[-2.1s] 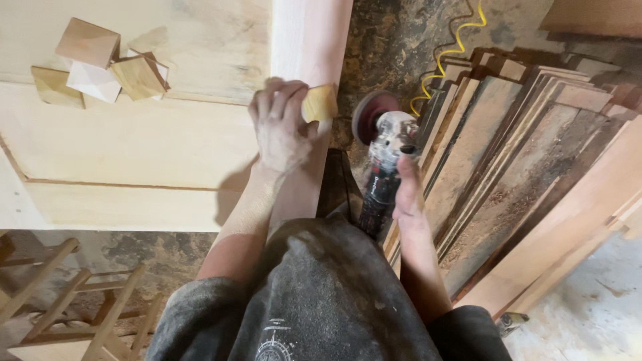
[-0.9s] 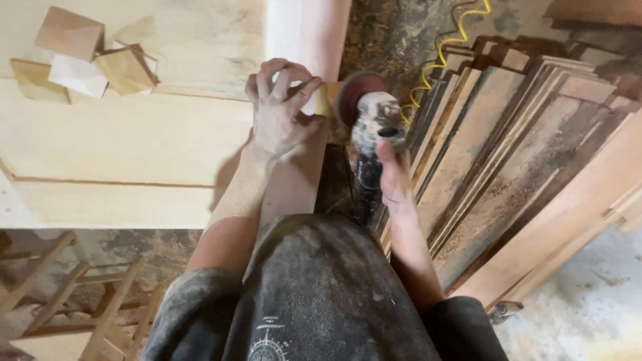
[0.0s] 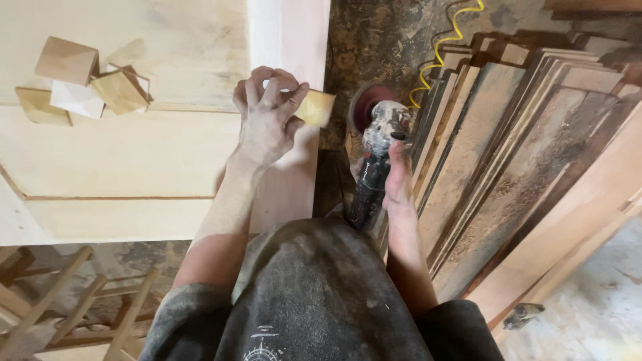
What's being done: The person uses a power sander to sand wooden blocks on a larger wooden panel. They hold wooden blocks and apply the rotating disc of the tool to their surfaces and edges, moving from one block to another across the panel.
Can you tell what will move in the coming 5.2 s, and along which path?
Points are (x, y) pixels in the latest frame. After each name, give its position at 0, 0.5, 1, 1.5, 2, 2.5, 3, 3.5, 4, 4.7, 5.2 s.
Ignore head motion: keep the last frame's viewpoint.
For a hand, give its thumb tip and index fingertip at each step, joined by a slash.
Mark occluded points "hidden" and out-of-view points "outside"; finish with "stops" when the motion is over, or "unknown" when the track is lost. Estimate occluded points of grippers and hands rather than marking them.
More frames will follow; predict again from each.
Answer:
angle grinder with sanding disc: (380, 146) (373, 148) (364, 142) (364, 139) (382, 147) (379, 174) (377, 169) (366, 152) (372, 133) (373, 138) (375, 119)
yellow faceted wooden block: (315, 107) (308, 101) (314, 105) (314, 101) (316, 104) (308, 98) (312, 91) (314, 95) (316, 95) (316, 94) (314, 99)
left hand: (296, 121)/(306, 89) (315, 123)/(287, 91) (317, 131)/(309, 94) (316, 129)/(308, 93) (310, 126)/(304, 90) (303, 119)/(295, 79) (309, 113)/(300, 73) (309, 113)/(302, 77) (312, 114)/(304, 78) (311, 112)/(304, 76) (295, 112)/(307, 79)
right hand: (400, 143)/(373, 141) (390, 151)/(365, 143) (376, 145)/(359, 136) (378, 140)/(360, 133) (397, 142)/(378, 140) (371, 192)/(373, 170) (369, 177)/(368, 155) (359, 163)/(358, 143) (364, 146)/(369, 120) (363, 150)/(365, 122) (370, 128)/(367, 108)

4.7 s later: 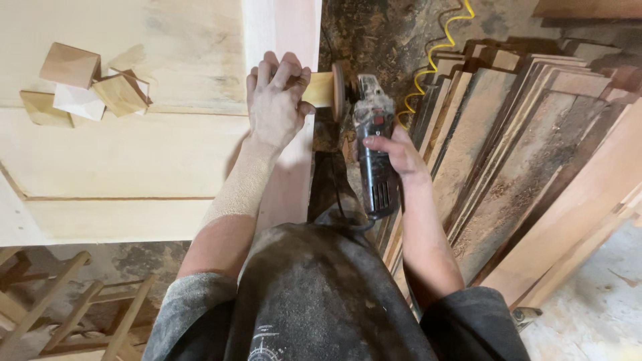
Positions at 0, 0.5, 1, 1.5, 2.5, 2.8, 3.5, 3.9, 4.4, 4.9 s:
angle grinder with sanding disc: (374, 132) (376, 113) (380, 133) (365, 137) (368, 109) (366, 128) (369, 128) (365, 128) (365, 131) (364, 134)
left hand: (313, 107)/(306, 71) (298, 107)/(309, 75) (309, 110)/(292, 71) (303, 98)/(304, 66) (299, 98)/(302, 68) (295, 93)/(300, 68) (301, 99)/(305, 69) (300, 101)/(303, 80) (302, 99)/(306, 74) (293, 94)/(304, 67)
right hand: (365, 143)/(366, 117) (372, 121)/(368, 103) (375, 141)/(374, 122) (362, 147)/(361, 126) (360, 121)/(360, 106) (358, 134)/(357, 117) (365, 137)/(362, 122) (359, 135)/(359, 116) (358, 140)/(358, 119) (357, 143)/(357, 123)

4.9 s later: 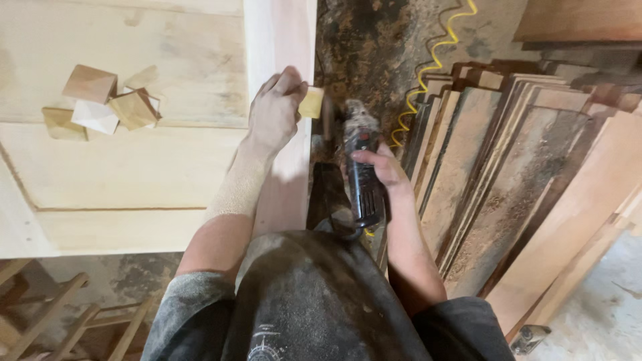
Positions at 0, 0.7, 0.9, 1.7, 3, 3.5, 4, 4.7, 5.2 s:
angle grinder with sanding disc: (361, 148) (363, 147) (362, 148) (361, 136) (364, 140) (382, 147) (419, 151) (394, 158) (358, 142)
yellow faceted wooden block: (311, 102) (315, 104) (313, 106) (314, 104) (314, 106) (290, 105) (231, 104) (139, 102) (139, 102)
light brown faceted wooden block: hidden hidden hidden hidden hidden hidden outside (270, 90) (293, 109)
left hand: (295, 110)/(306, 86) (304, 123)/(306, 90) (307, 121)/(308, 92) (304, 122)/(310, 90) (300, 114)/(308, 95) (281, 115)/(277, 94) (172, 51)/(133, 26) (273, 97)/(268, 73) (291, 126)/(289, 100)
right hand: (354, 156)/(355, 138) (358, 155)/(357, 138) (355, 157)/(353, 141) (354, 144)/(356, 128) (357, 149)/(359, 129) (378, 139)/(377, 133) (427, 165)/(403, 153) (390, 180)/(379, 159) (344, 168)/(380, 118)

